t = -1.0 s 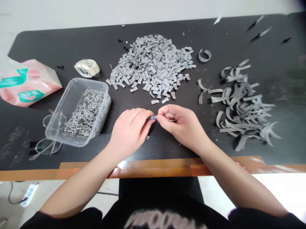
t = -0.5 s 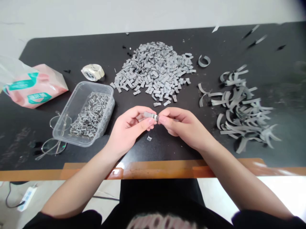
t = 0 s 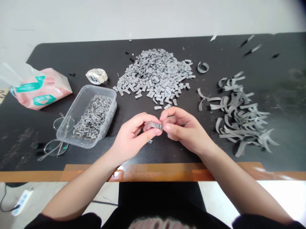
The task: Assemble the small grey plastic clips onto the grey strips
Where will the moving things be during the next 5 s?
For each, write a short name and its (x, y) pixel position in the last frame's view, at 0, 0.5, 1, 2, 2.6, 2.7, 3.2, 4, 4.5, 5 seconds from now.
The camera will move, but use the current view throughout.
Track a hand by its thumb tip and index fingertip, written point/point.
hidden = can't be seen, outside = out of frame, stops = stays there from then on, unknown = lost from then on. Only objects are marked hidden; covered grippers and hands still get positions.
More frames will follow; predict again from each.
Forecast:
grey strip with clip: (157, 126) (152, 122) (157, 125) (155, 121) (157, 122) (159, 125) (155, 128) (166, 130) (164, 126) (161, 123)
left hand: (161, 130)/(160, 126) (157, 127)/(157, 125) (158, 128)/(161, 121) (156, 123)/(158, 127) (157, 126)/(159, 125) (159, 128)/(159, 128) (156, 129)/(158, 133) (161, 130)/(161, 135) (161, 130)/(157, 123) (158, 128)/(156, 133)
right hand: (162, 128)/(161, 122) (166, 124)/(158, 128) (159, 131)/(162, 124) (156, 125)/(154, 127) (156, 123)/(161, 121) (155, 125)/(161, 122) (164, 114)/(163, 121) (164, 131)/(164, 134) (162, 119)/(167, 126) (162, 120)/(158, 119)

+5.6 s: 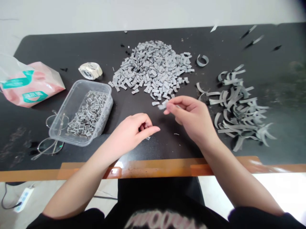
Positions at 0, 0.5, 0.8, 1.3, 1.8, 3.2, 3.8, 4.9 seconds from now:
small grey plastic clip: (148, 138) (148, 138) (151, 138) (150, 125) (152, 121) (151, 124) (153, 127) (156, 127)
grey strip: hidden (159, 118) (156, 124) (155, 125) (155, 121) (153, 123) (157, 126) (152, 125)
left hand: (157, 128)/(150, 132) (146, 136)/(150, 135) (151, 138)/(150, 137) (154, 129)/(155, 127) (156, 125)/(154, 122) (155, 125)/(153, 124) (160, 130)/(156, 126) (162, 132)/(158, 127)
right hand: (166, 105)/(165, 105) (161, 119)/(150, 114) (158, 127)/(158, 126) (157, 128)/(161, 127) (156, 125)/(162, 124) (155, 123)/(157, 122) (160, 123)/(159, 127) (157, 135)/(162, 125)

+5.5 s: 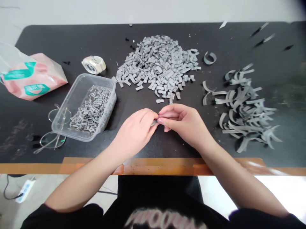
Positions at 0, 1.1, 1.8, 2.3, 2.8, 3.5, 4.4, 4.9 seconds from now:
small grey plastic clip: (156, 121) (160, 119) (160, 121) (164, 120) (161, 119) (161, 118) stops
grey strip: (154, 123) (158, 119) (158, 121) (164, 119) (160, 119) (159, 116) (161, 117) (162, 117)
left hand: (157, 121)/(156, 121) (158, 121)/(157, 121) (162, 124)/(160, 119) (161, 122)/(163, 122) (166, 123)/(163, 118) (161, 116)/(164, 112) (160, 122)/(165, 114) (159, 121)/(162, 114)
right hand: (156, 122)/(159, 117) (167, 114)/(173, 121) (163, 125)/(160, 122) (163, 117)/(165, 118) (167, 119)/(162, 112) (167, 123)/(160, 124) (163, 123)/(163, 118) (162, 120)/(162, 123)

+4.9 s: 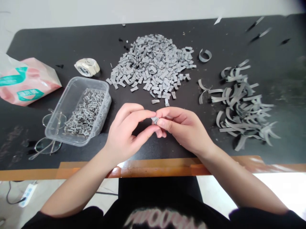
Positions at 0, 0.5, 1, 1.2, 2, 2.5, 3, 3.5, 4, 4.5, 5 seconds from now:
small grey plastic clip: (155, 120) (154, 121) (155, 122) (155, 122) (154, 124) (155, 119) (153, 120) (152, 119) (153, 119) (150, 115) hidden
grey strip: (155, 120) (154, 121) (155, 122) (155, 122) (155, 124) (154, 119) (153, 120) (151, 119) (153, 119) (150, 115) hidden
left hand: (153, 123)/(155, 116) (153, 123)/(152, 121) (149, 120)/(148, 124) (150, 122)/(151, 123) (152, 122)/(151, 128) (153, 122)/(153, 119) (149, 121)/(147, 130) (149, 122)/(151, 122) (152, 118)/(147, 124) (148, 114)/(145, 121) (146, 114)/(145, 117)
right hand: (154, 123)/(155, 126) (153, 123)/(157, 128) (149, 127)/(156, 130) (148, 128)/(153, 130) (152, 128)/(147, 125) (156, 122)/(152, 122) (154, 126)/(149, 119) (156, 121)/(152, 117) (151, 121)/(148, 121) (150, 114)/(147, 113) (157, 73)/(157, 62)

